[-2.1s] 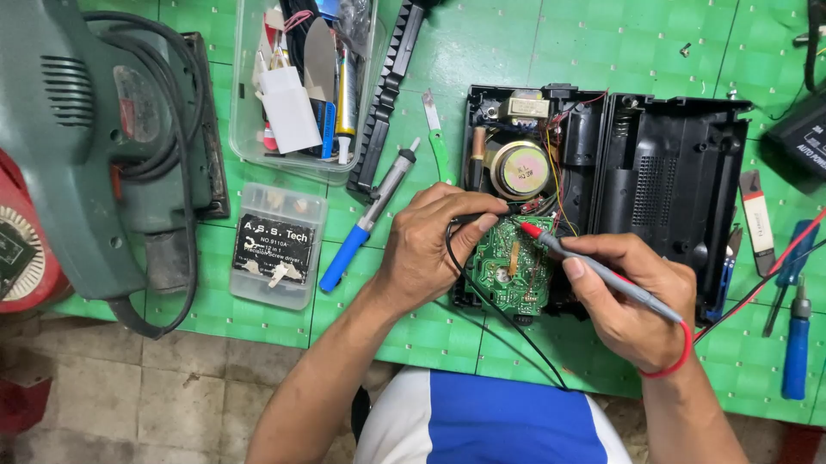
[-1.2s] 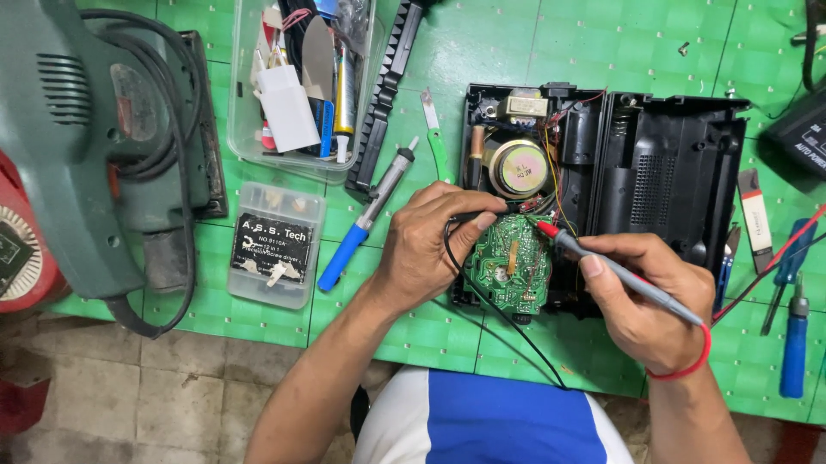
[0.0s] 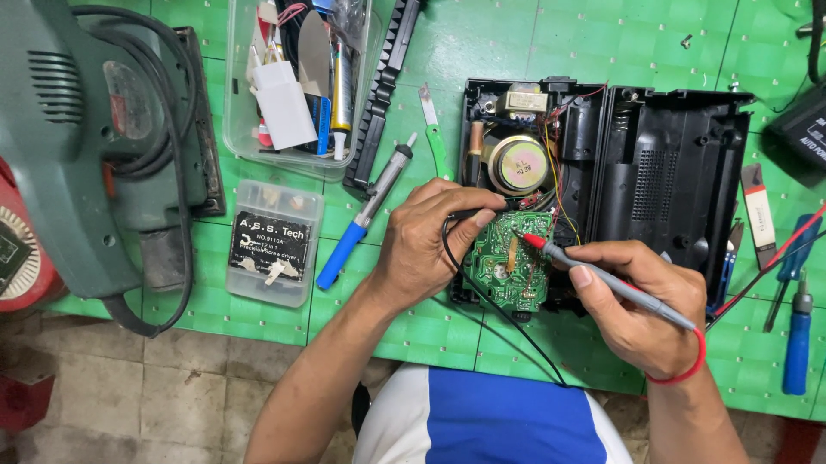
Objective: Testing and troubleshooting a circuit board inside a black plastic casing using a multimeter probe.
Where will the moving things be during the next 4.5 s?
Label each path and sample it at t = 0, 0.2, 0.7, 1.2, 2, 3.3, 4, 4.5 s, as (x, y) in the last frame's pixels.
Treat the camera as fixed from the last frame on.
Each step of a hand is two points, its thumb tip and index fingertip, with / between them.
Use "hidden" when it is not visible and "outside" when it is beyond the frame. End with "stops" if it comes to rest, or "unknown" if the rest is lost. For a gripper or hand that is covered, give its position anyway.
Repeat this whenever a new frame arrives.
red and grey multimeter probe: (607, 280) (607, 279) (606, 279) (607, 282) (608, 281) (577, 276) (576, 275) (597, 280)
black multimeter probe: (472, 213) (472, 212) (473, 212) (466, 211) (439, 219) stops
left hand: (488, 212)/(499, 202) (490, 213)/(500, 202) (490, 212)/(500, 202) (485, 210)/(496, 201) (450, 213)/(457, 218) stops
right hand: (577, 267)/(577, 250) (577, 267)/(576, 250) (576, 267)/(576, 250) (577, 268)/(579, 250) (577, 268)/(579, 251) (547, 272)/(547, 252) (548, 270)/(547, 250) (567, 269)/(568, 250)

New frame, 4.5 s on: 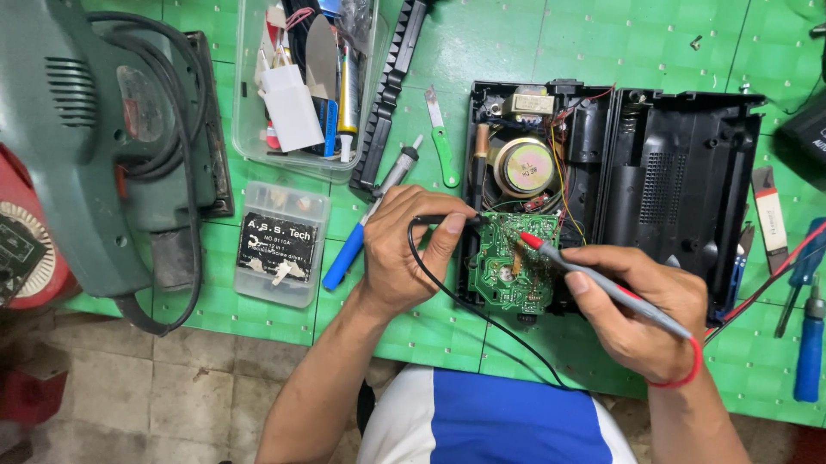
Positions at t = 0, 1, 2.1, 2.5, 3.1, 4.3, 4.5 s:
red and grey multimeter probe: (603, 284) (602, 283) (601, 282) (599, 283) (598, 284) (628, 247) (630, 242)
right hand: (573, 272)/(574, 254) (572, 271)/(571, 254) (572, 270)/(571, 254) (572, 271)/(569, 254) (570, 277)/(568, 257) (592, 232)/(588, 221) (593, 228)/(590, 220)

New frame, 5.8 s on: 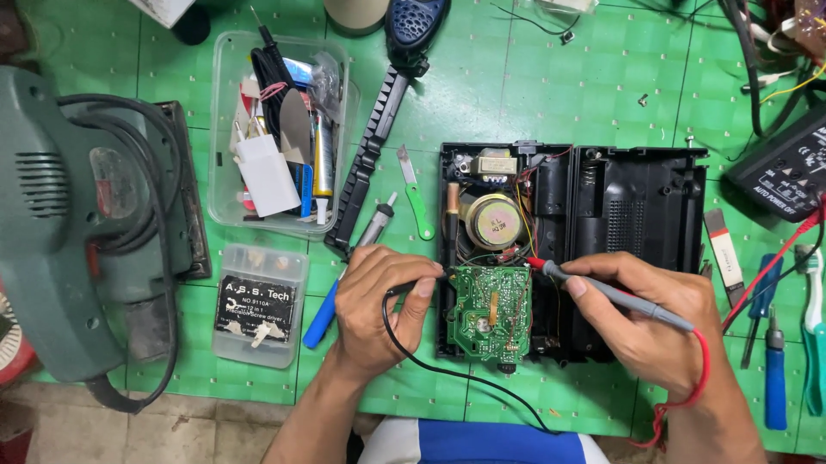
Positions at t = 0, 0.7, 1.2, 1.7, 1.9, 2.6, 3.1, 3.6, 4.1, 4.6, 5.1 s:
black multimeter probe: (416, 284) (417, 288) (420, 290) (427, 291) (428, 291) (444, 292) (452, 292) stops
left hand: (428, 276)/(434, 277) (432, 280)/(441, 279) (434, 285)/(443, 279) (442, 287)/(450, 278) (444, 289)/(453, 278) (461, 293)/(470, 276) (469, 292)/(481, 276) stops

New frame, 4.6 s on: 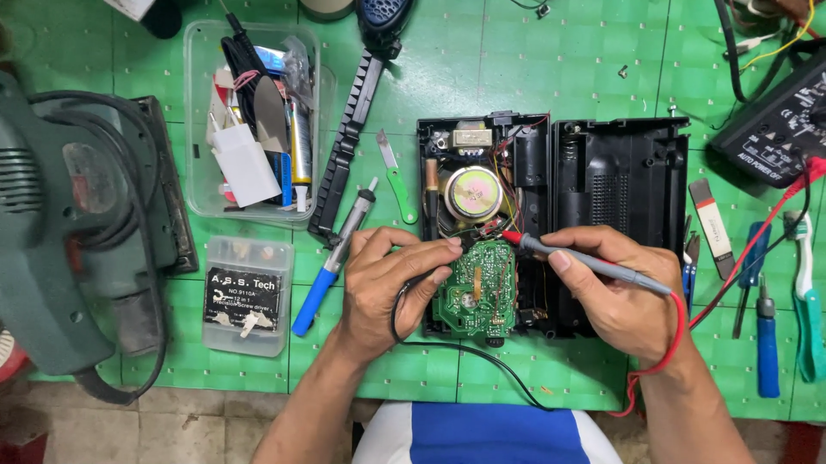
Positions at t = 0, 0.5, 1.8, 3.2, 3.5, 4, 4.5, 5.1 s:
red and grey multimeter probe: (586, 262) (584, 267) (624, 278) (629, 338) (714, 335) (686, 323) (678, 322) (676, 326)
black multimeter probe: (432, 268) (434, 266) (426, 267) (574, 313) (700, 281) (685, 284) (675, 280) (665, 288)
left hand: (447, 267)/(457, 251) (450, 265)/(460, 250) (442, 265)/(452, 249) (516, 309)/(588, 288) (483, 221)/(467, 170) (490, 211)/(459, 178) stops
right hand: (555, 253)/(549, 241) (552, 260)/(547, 245) (588, 263)/(587, 246) (580, 316)/(581, 307) (678, 320)/(673, 312) (661, 317)/(655, 312) (650, 315)/(644, 314) (647, 315)/(642, 314)

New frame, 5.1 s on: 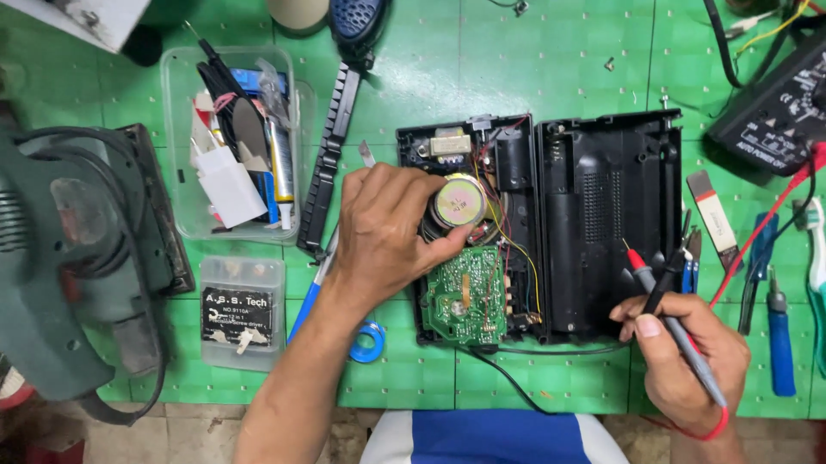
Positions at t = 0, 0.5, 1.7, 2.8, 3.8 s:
red and grey multimeter probe: (675, 327) (671, 326) (670, 327) (674, 326) (653, 291)
black multimeter probe: (662, 287) (660, 285) (660, 284) (666, 283) (668, 234)
left hand: (474, 220)/(441, 188) (498, 259)/(466, 231) (530, 298)/(526, 311) (511, 281)/(533, 283) (542, 265)/(539, 259)
right hand: (645, 317)/(640, 315) (640, 316)/(640, 312) (638, 315)/(639, 312) (645, 317)/(637, 308) (638, 275)/(621, 271)

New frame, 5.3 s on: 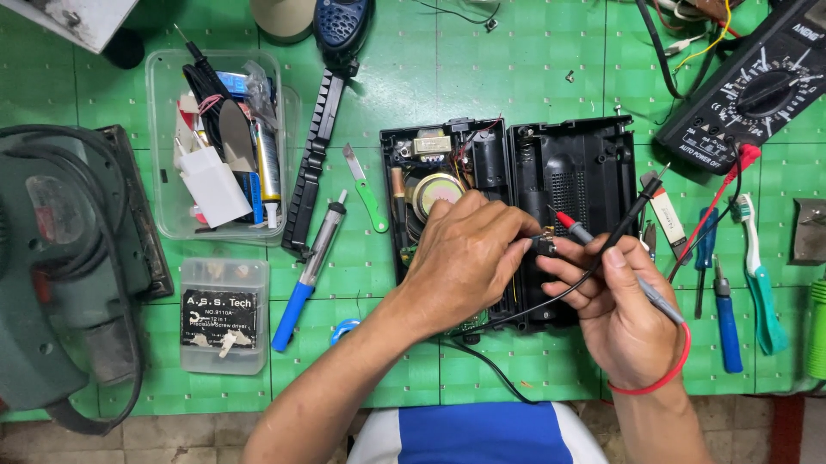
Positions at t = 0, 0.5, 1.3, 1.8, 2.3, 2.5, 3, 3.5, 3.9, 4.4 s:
red and grey multimeter probe: (619, 268) (620, 267) (623, 276) (624, 270) (625, 272) (624, 271) (627, 273) (634, 274) (631, 270) (650, 266)
black multimeter probe: (630, 219) (636, 215) (642, 231) (641, 228) (641, 230) (640, 230) (648, 224) (651, 231) (649, 231) (679, 260)
small green circuit board: (543, 245) (546, 245) (542, 254) (540, 256) (541, 257) (541, 257) (548, 256) (554, 259) (554, 260) (583, 277)
left hand: (526, 246)/(528, 236) (528, 256)/(532, 241) (536, 273)/(521, 254) (535, 272)/(520, 255) (535, 274)/(520, 258) (535, 273)/(521, 257) (523, 254)/(501, 233) (439, 226)/(428, 180) (441, 233)/(440, 178) (437, 222)/(441, 172)
right hand: (611, 252)/(594, 257) (612, 254)/(595, 259) (611, 270)/(595, 262) (615, 266)/(599, 262) (615, 269)/(598, 262) (615, 268)/(597, 261) (618, 265)/(603, 261) (629, 269)/(610, 262) (628, 268)/(606, 262) (657, 280)/(638, 270)

